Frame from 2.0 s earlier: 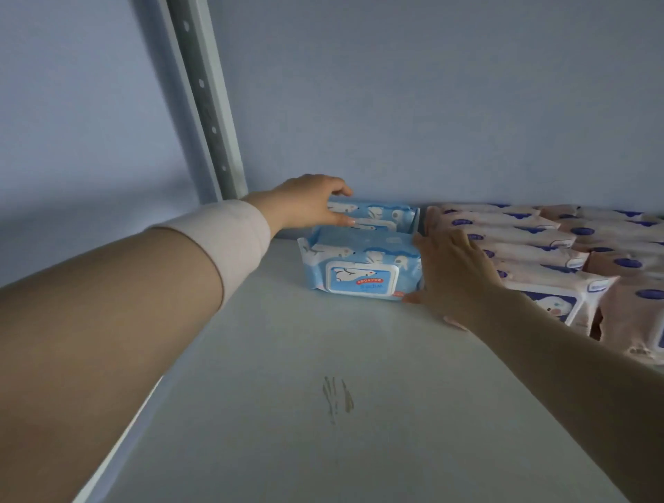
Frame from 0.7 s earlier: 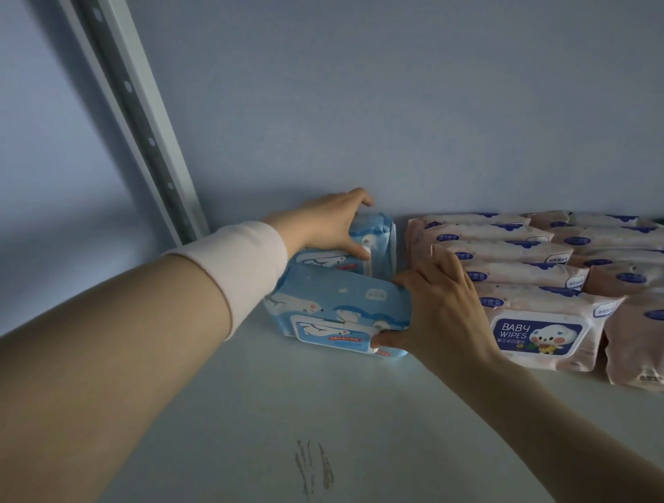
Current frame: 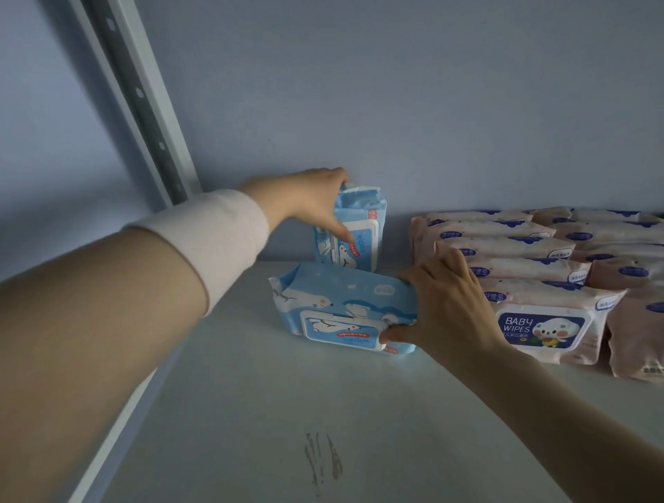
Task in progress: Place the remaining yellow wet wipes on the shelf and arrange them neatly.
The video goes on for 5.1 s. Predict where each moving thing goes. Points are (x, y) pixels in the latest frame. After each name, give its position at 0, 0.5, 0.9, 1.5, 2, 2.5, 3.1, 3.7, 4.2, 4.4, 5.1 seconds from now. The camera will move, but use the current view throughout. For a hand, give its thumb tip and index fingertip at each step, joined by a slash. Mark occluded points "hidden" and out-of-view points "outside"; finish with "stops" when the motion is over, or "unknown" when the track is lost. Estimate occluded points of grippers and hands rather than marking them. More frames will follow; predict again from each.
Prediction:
blue wet wipes pack: (352, 230) (350, 227) (330, 243) (314, 245) (314, 250) (325, 248) (360, 238) (365, 224) (366, 229) (380, 244) (380, 244)
blue wet wipes pack: (347, 309) (348, 309) (349, 308) (373, 306) (372, 294) (344, 324) (357, 295) (364, 274) (364, 276) (365, 294) (365, 294)
left hand: (351, 237)/(347, 185) (343, 218)/(321, 180) (305, 255)/(291, 222) (308, 246)/(298, 228) (308, 248)/(300, 238) (309, 249)/(297, 225) (335, 244)/(327, 217) (342, 270)/(345, 234) (347, 274)/(338, 229) (360, 252)/(357, 190) outside
right hand: (377, 352)/(406, 291) (374, 333)/(393, 273) (378, 341)/(402, 271) (335, 280)/(318, 219) (370, 312)/(405, 208) (361, 348)/(340, 254) (418, 331)/(425, 276) (408, 298)/(429, 261) (393, 271)/(408, 229) (413, 258)/(428, 207) outside

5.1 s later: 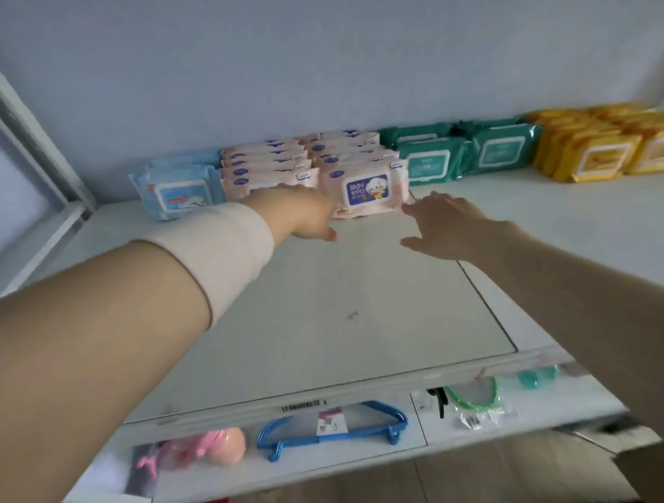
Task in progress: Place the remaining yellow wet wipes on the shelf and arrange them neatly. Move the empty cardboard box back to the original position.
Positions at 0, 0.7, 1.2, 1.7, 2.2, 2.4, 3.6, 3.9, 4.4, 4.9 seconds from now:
left hand: (338, 236)/(325, 210) outside outside outside outside outside outside outside outside outside
right hand: (396, 238)/(403, 210) outside outside outside outside outside outside outside outside outside

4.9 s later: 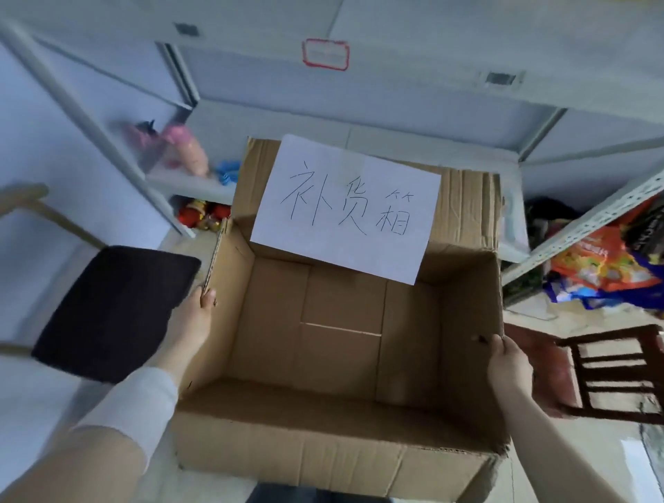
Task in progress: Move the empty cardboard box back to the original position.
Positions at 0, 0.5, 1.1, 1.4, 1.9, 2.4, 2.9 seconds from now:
open cardboard box with paper label: (345, 328) (187, 352) (103, 310) (78, 301) (66, 309) (70, 306) (76, 307)
left hand: (211, 287)/(209, 289) outside outside outside outside outside outside
right hand: (498, 336)/(493, 337) (316, 267)/(324, 266) (177, 191)/(190, 197) (127, 180)/(141, 186) (98, 204)/(108, 203) (93, 207)/(105, 209) (98, 207)/(112, 210)

